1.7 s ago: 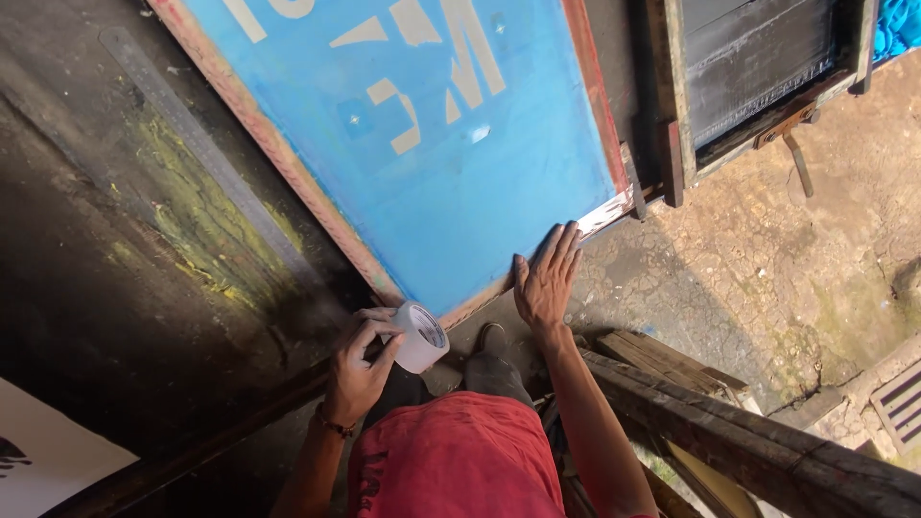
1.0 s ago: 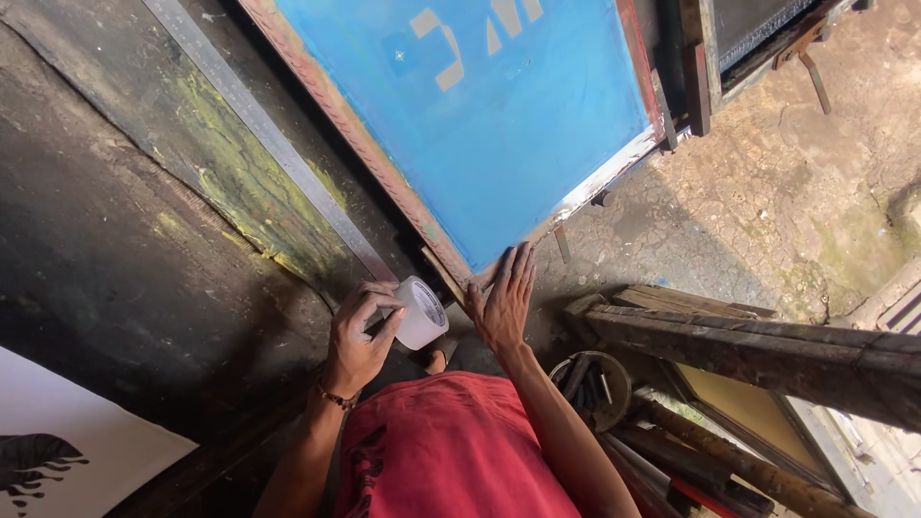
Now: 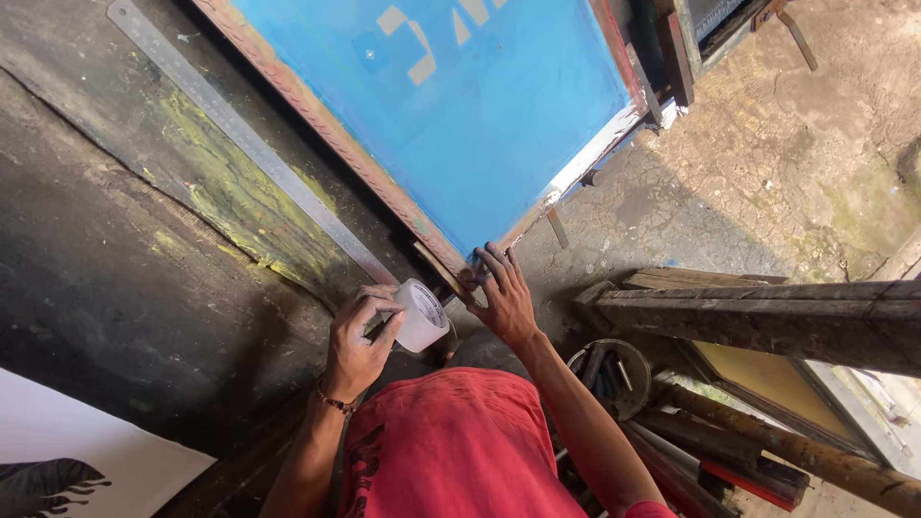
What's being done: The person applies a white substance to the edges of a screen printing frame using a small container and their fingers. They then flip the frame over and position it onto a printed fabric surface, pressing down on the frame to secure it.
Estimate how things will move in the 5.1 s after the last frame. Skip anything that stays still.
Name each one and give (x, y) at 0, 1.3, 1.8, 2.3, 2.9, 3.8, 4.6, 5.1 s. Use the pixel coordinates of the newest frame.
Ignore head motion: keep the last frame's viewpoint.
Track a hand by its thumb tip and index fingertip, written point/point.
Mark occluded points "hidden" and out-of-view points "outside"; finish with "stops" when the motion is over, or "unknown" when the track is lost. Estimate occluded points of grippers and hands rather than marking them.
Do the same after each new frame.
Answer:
roll of clear tape: (419, 315) (441, 316) (440, 312) (444, 301) (476, 267) (452, 297) (445, 319) (448, 311)
left hand: (402, 307)/(400, 311) (412, 303)/(410, 307) (404, 302)/(404, 306) (403, 302)/(402, 300) (424, 287)/(422, 283) (409, 299)/(408, 299) stops
right hand: (463, 286)/(471, 273) (435, 341)/(471, 283) (442, 313)/(474, 269) (516, 223)/(541, 191) (569, 149)/(603, 118) (490, 244)/(514, 200) (439, 308)/(444, 271) (452, 292)/(487, 257)

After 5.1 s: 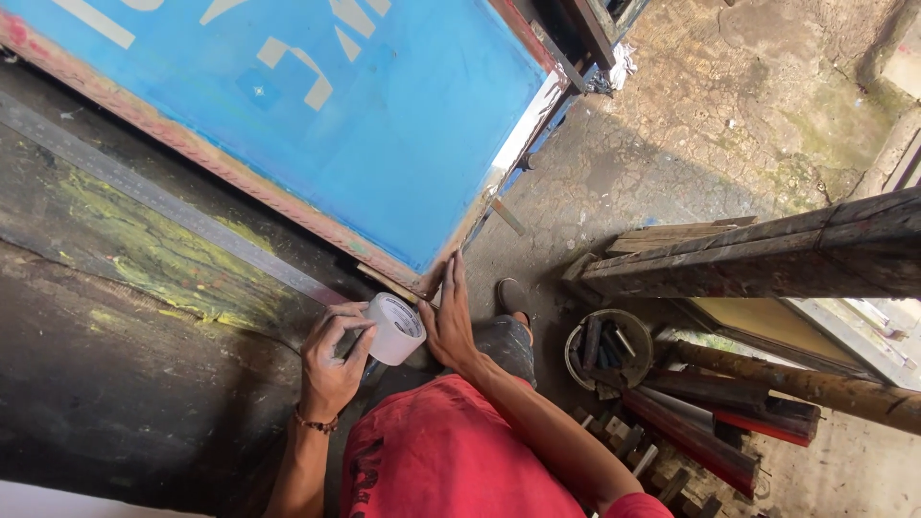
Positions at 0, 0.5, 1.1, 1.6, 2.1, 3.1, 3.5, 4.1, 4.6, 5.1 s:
roll of clear tape: (393, 328) (403, 306) (508, 135) outside outside stops
red wooden screen printing frame with blue and cream mesh: (317, 60) (317, 60) (317, 60) (317, 60) (317, 60) (295, 31) (305, 25) (308, 17) (242, 25) outside
left hand: (371, 323)/(372, 327) (374, 313)/(373, 310) (439, 192)/(439, 197) (432, 233)/(419, 225) (510, 198)/(502, 171) (468, 254)/(446, 212) (434, 299)/(375, 302) (440, 286)/(382, 294) (556, 252)/(498, 215) (591, 402)/(499, 343)
right hand: (424, 301)/(451, 259) (477, 158)/(515, 129) (496, 186)/(477, 175) (494, 39)/(493, 27) (557, 98)/(550, 93) (546, 93)/(546, 81) (536, 75)/(546, 103) (553, 65)/(549, 73) (683, 93)/(707, 47) (603, 351)/(541, 323)

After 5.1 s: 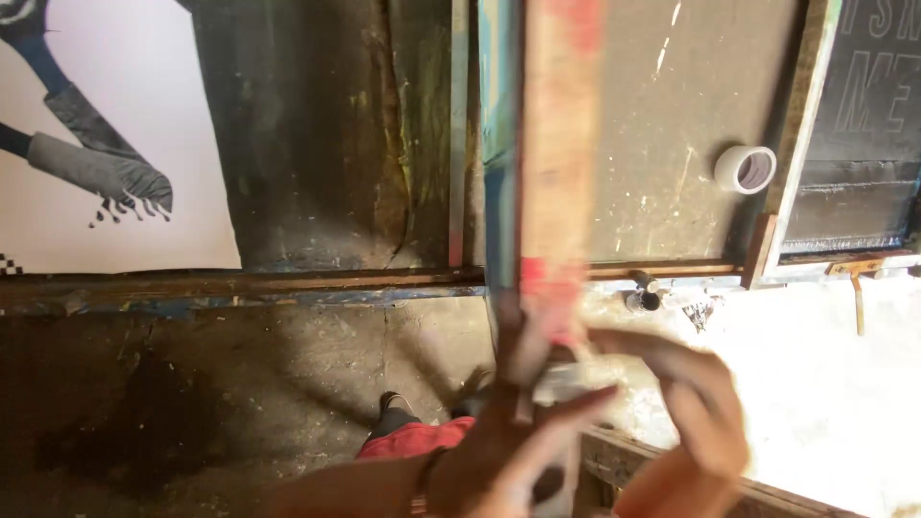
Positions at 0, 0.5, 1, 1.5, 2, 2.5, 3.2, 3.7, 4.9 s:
red wooden screen printing frame with blue and cream mesh: (544, 129) (391, 99) (477, 99) (472, 145) (476, 144) (468, 154) (459, 152) (453, 150) (461, 150)
left hand: (603, 426)/(581, 332) (269, 364)/(248, 325) (301, 254)/(307, 259) (300, 259)/(306, 249) (307, 287)/(307, 272) (287, 270)/(296, 257) (293, 255)/(305, 244) (308, 259)/(303, 248) (635, 387)/(641, 378)
right hand: (668, 383)/(626, 343) (527, 232)/(507, 238) (606, 253)/(605, 268) (608, 275)/(601, 288) (604, 267)/(595, 278) (604, 274)/(599, 283) (583, 260)/(579, 262) (566, 257)/(576, 252) (723, 356)/(717, 346)

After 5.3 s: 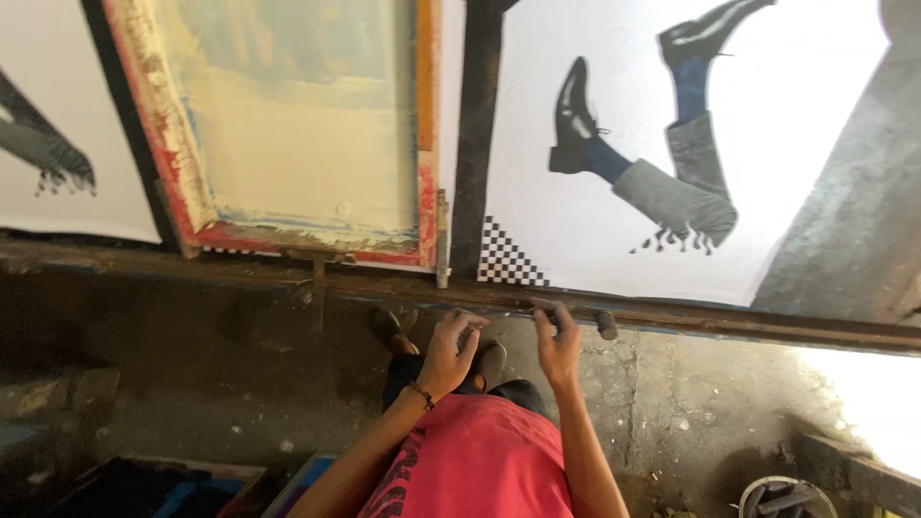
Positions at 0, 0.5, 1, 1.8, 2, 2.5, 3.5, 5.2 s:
red wooden screen printing frame with blue and cream mesh: (281, 58) (281, 58) (281, 58) (281, 58) (281, 58) (271, 21) (268, 18) (288, 73)
left hand: (474, 327)/(488, 323) (518, 332)/(534, 324) (521, 335)/(536, 328) (255, 239)/(256, 225) (164, 203)/(156, 188) (56, 121)/(57, 104) (89, 150)/(100, 136) (469, 285)/(481, 284)
right hand: (538, 310)/(532, 301) (559, 316)/(554, 316) (552, 319)/(553, 318) (456, 274)/(460, 250) (406, 227)/(431, 200) (335, 140)/(375, 121) (342, 161)/(377, 135) (539, 319)/(538, 319)

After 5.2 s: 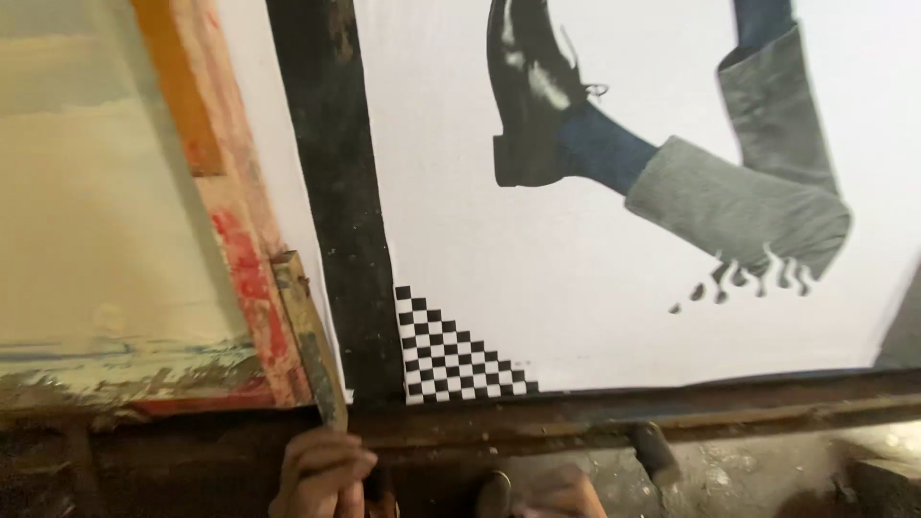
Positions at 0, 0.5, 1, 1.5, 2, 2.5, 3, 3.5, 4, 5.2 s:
red wooden screen printing frame with blue and cream mesh: (72, 129) (72, 129) hidden hidden hidden hidden hidden hidden outside hidden
left hand: (341, 465)/(369, 458) outside unknown

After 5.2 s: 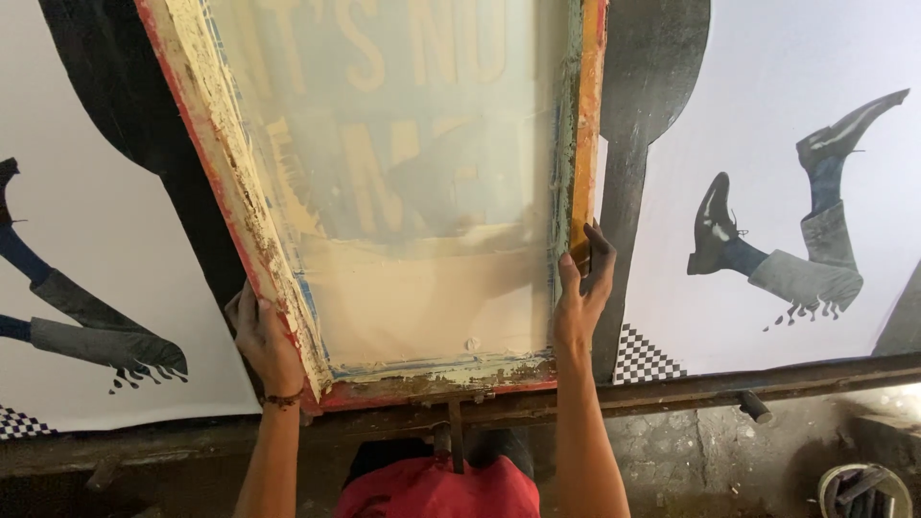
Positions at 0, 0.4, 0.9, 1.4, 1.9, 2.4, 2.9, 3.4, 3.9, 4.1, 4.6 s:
red wooden screen printing frame with blue and cream mesh: (406, 170) (397, 174) (383, 166) (378, 161) (376, 172) (370, 175) (371, 178) (366, 188) (353, 210) (352, 215) (345, 212)
left hand: (261, 297)/(248, 271) (249, 304)/(237, 277) (233, 303)/(220, 274) (233, 304)/(221, 276) (226, 315)/(212, 284) (226, 321)/(209, 288) (222, 321)/(199, 292) (225, 330)/(200, 308) (223, 345)/(198, 320) (220, 351)/(202, 326) (213, 352)/(189, 331)
right hand: (567, 257)/(587, 234) (564, 269)/(579, 238) (545, 270)/(558, 230) (536, 271)/(551, 235) (533, 280)/(545, 246) (532, 286)/(539, 252) (537, 288)/(548, 257) (534, 295)/(567, 255) (524, 308)/(554, 273) (526, 314)/(554, 279) (528, 308)/(566, 280)

